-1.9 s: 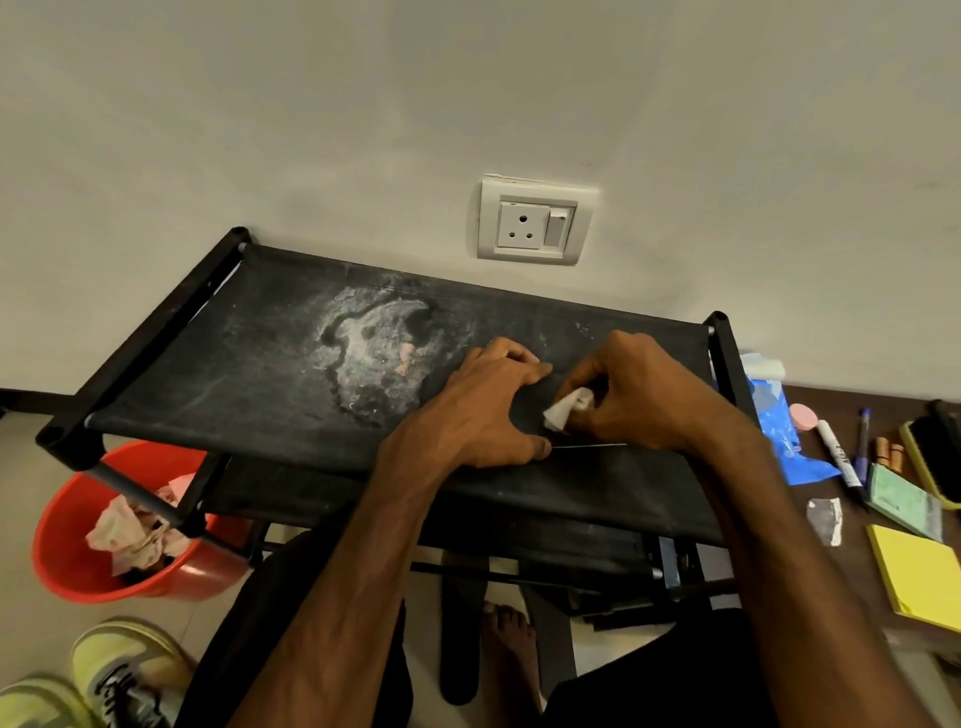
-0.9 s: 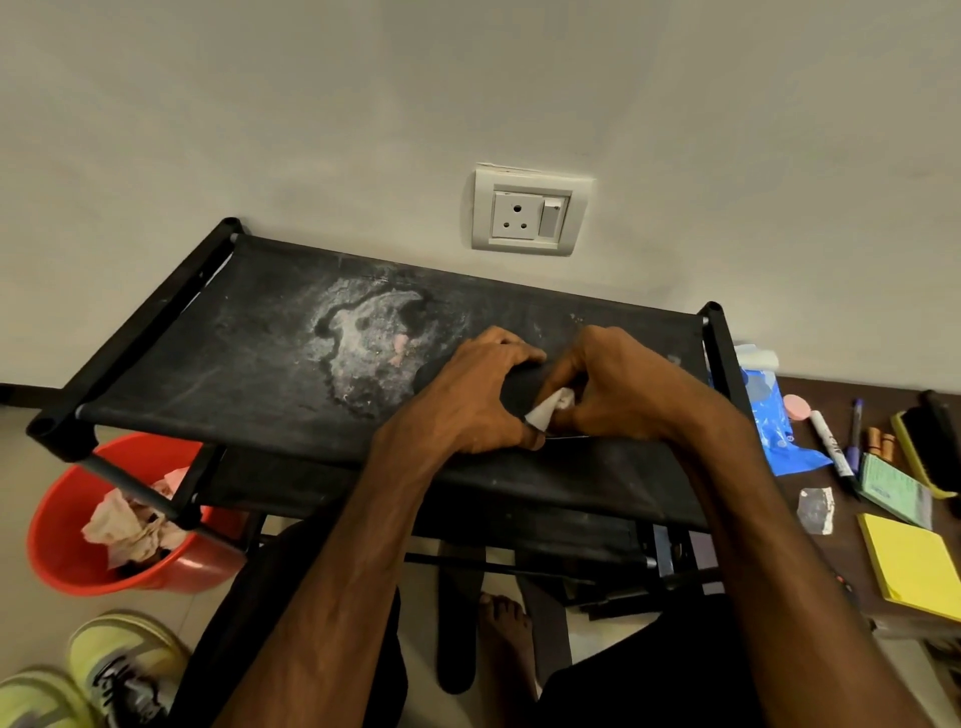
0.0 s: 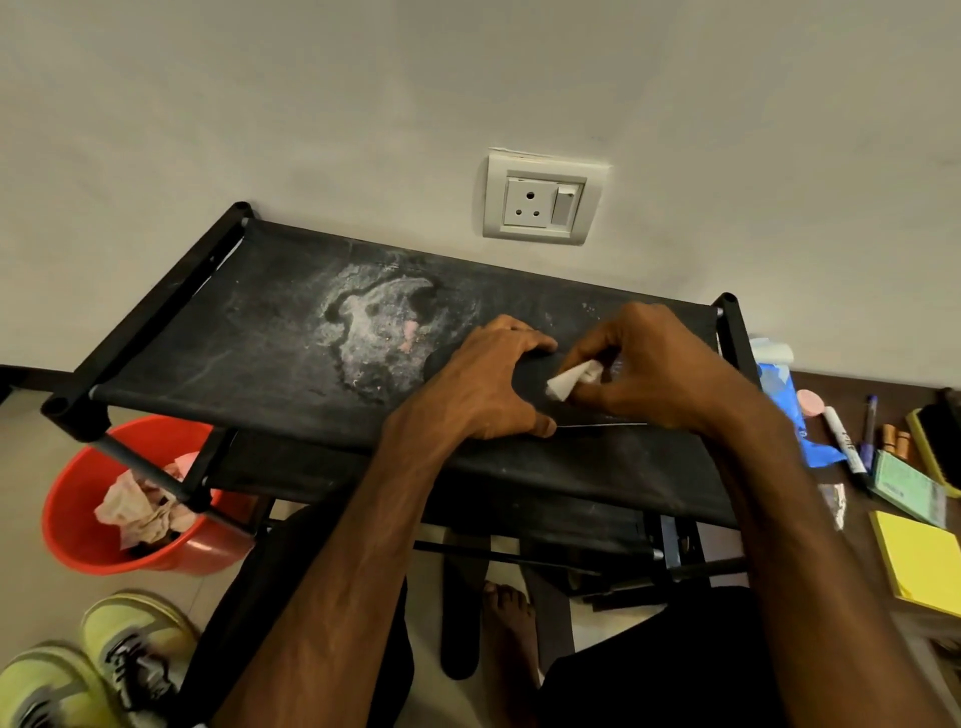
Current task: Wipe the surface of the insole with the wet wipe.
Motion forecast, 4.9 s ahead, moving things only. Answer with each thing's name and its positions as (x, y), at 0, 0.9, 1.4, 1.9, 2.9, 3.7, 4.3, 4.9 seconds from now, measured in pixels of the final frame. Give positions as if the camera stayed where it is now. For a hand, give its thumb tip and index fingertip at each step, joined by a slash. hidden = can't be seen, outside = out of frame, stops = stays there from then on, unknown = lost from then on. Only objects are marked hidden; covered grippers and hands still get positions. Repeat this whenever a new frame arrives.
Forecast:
white wet wipe: (574, 380) (605, 367) (663, 310) (606, 352) (593, 366) (600, 346) (664, 335) (690, 358)
dark gray insole: (550, 396) (559, 396) (565, 386) (560, 384) (558, 389) (557, 387) (539, 385) (523, 391)
left hand: (556, 424)/(555, 335) (557, 427)/(556, 339) (591, 420)/(576, 326) (591, 422)/(571, 340) (579, 426)/(563, 343) (583, 422)/(567, 340) (584, 414)/(555, 326) (564, 425)/(553, 347)
right hand: (564, 395)/(553, 378) (587, 377)/(584, 366) (655, 304)/(653, 300) (597, 358)/(587, 340) (578, 376)/(574, 361) (588, 348)/(585, 339) (661, 339)/(649, 327) (674, 352)/(669, 346)

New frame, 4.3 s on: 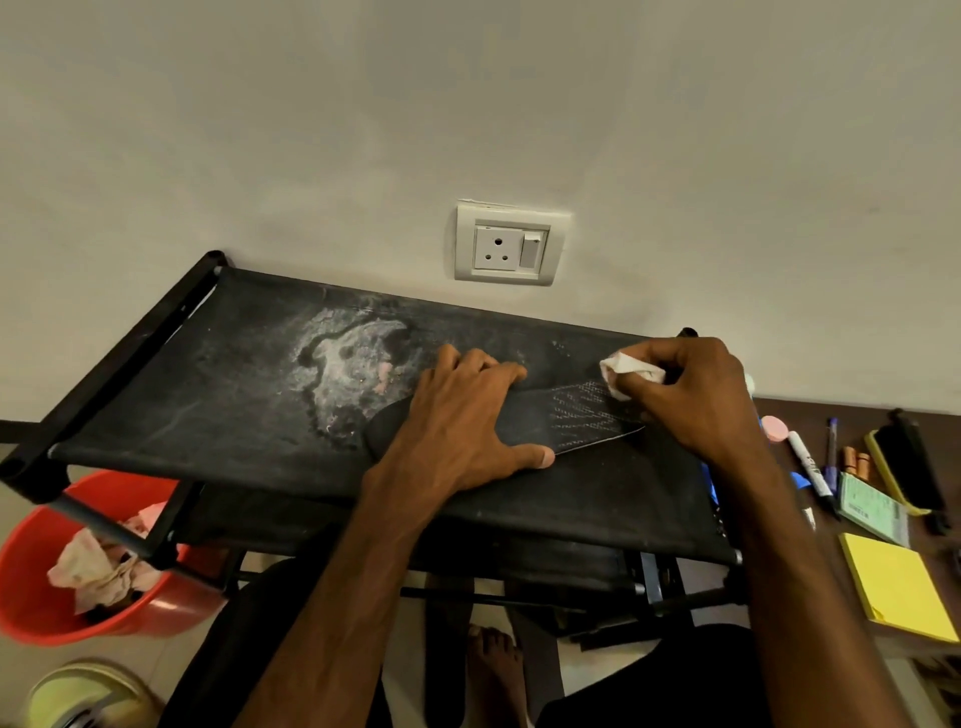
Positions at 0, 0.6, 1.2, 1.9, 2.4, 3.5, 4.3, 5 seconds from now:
white wet wipe: (629, 371) (654, 392) (586, 441) (567, 442) (553, 421) (557, 450) (551, 434) (553, 398)
dark gray insole: (512, 423) (496, 430) stops
left hand: (556, 451)/(525, 364) (537, 464)/(524, 385) (542, 466)/(525, 389) (533, 472)/(525, 394) stops
right hand: (627, 374)/(615, 363) (639, 387)/(634, 381) (565, 445)/(563, 431) (558, 448)/(543, 444) (545, 422)/(534, 412) (543, 458)/(536, 459) (543, 438)/(535, 425) (549, 399)/(544, 388)

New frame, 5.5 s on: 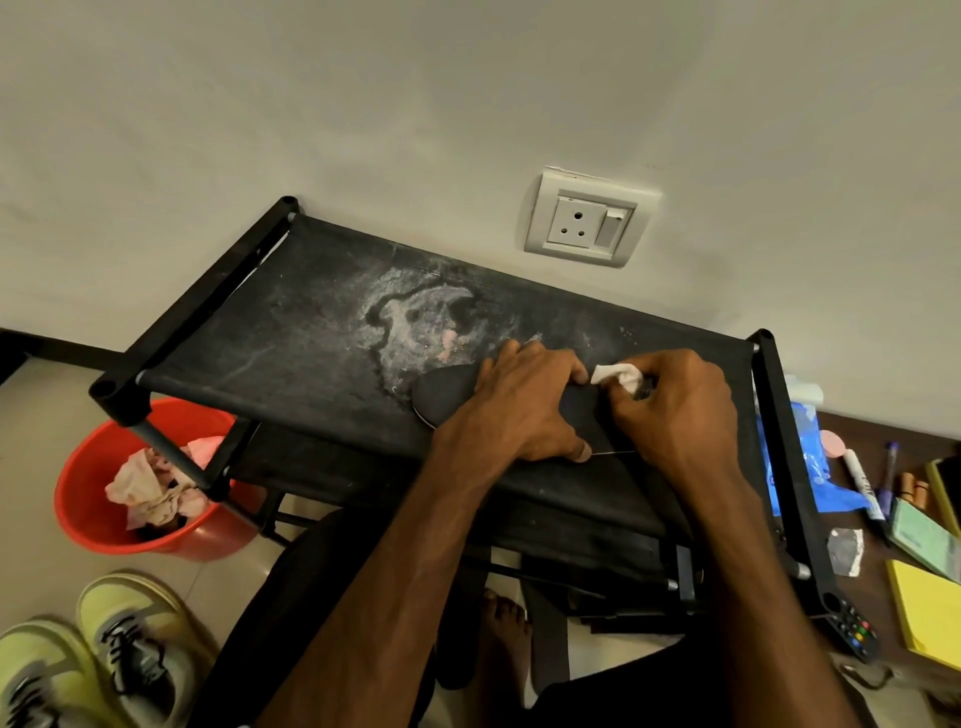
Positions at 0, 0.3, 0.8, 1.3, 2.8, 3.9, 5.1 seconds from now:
white wet wipe: (617, 375) (619, 373) (657, 369) (635, 384) (647, 421) (667, 426) (720, 430)
left hand: (592, 451)/(586, 371) (592, 452)/(578, 362) (603, 447)/(596, 367) (604, 449)/(598, 371) (602, 453)/(596, 374) (602, 449)/(598, 374) (630, 447)/(629, 370)
right hand: (618, 379)/(611, 373) (616, 374)/(612, 367) (643, 368)/(638, 355) (628, 389)/(619, 378) (632, 423)/(628, 413) (654, 424)/(654, 418) (724, 432)/(706, 432)

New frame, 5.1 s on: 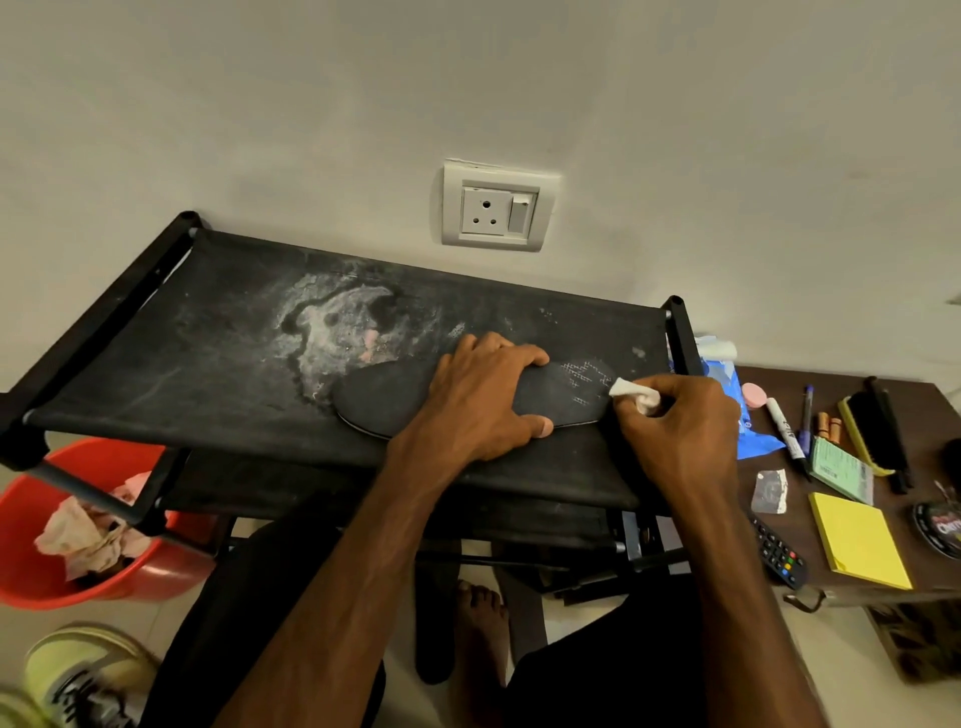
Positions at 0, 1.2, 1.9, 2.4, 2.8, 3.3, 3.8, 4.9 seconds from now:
white wet wipe: (635, 393) (590, 398) (567, 394) (558, 395) (593, 395) (654, 365) (627, 349) (625, 371)
right hand: (638, 395)/(624, 397) (585, 397)/(586, 412) (555, 394)/(557, 408) (551, 395)/(554, 410) (575, 394)/(579, 394) (648, 361)/(641, 351) (623, 358)/(621, 339) (619, 363)/(608, 364)

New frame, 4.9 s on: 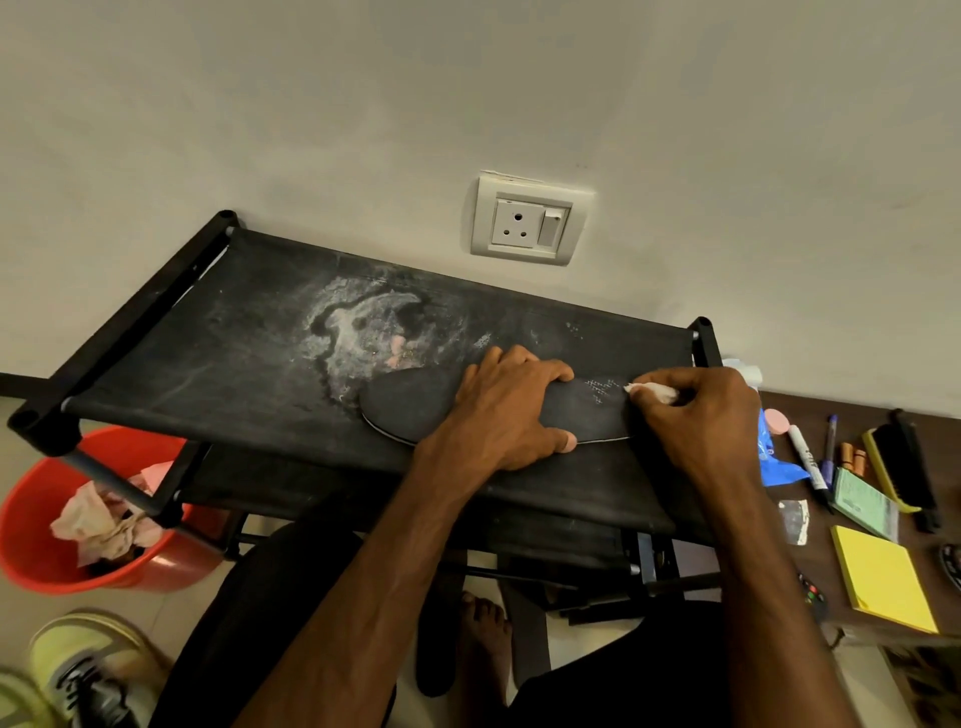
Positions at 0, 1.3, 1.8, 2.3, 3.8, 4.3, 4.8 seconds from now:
white wet wipe: (653, 392) (641, 390) (639, 384) (646, 382) (656, 381) (649, 426) (642, 426)
right hand: (647, 383)/(636, 384) (637, 384)/(629, 382) (636, 381)/(626, 382) (640, 379)/(631, 380) (649, 376)/(644, 379) (639, 424)/(641, 426) (635, 422)/(635, 427)

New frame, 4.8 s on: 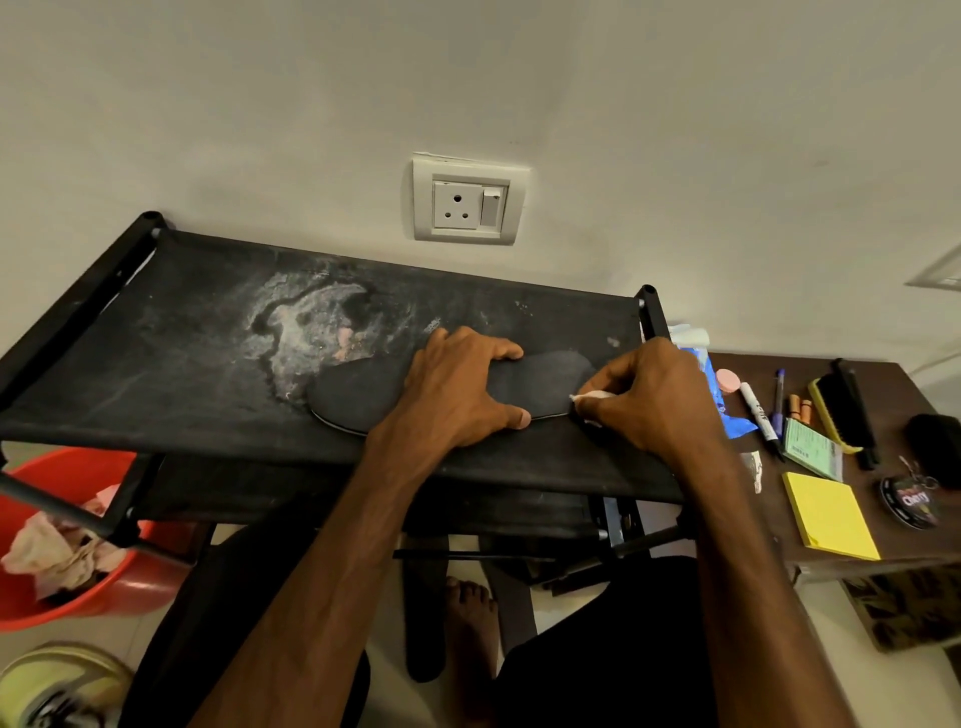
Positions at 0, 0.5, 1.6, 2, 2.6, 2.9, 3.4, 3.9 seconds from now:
white wet wipe: (593, 396) (595, 391) (579, 373) (577, 381) (525, 363) (550, 350) (521, 355) (510, 420)
left hand: (532, 417)/(519, 346) (530, 416)/(519, 347) (513, 423)/(493, 349) (511, 421)/(494, 347) (514, 429)/(500, 362) (514, 427)/(492, 351) (474, 417)/(458, 351) (466, 434)/(448, 370)
right hand: (587, 392)/(587, 397) (581, 388)/(580, 396) (571, 368)/(566, 376) (560, 374)/(559, 378) (517, 363)/(507, 368) (539, 347)/(531, 347) (508, 355)/(502, 352) (488, 424)/(481, 415)

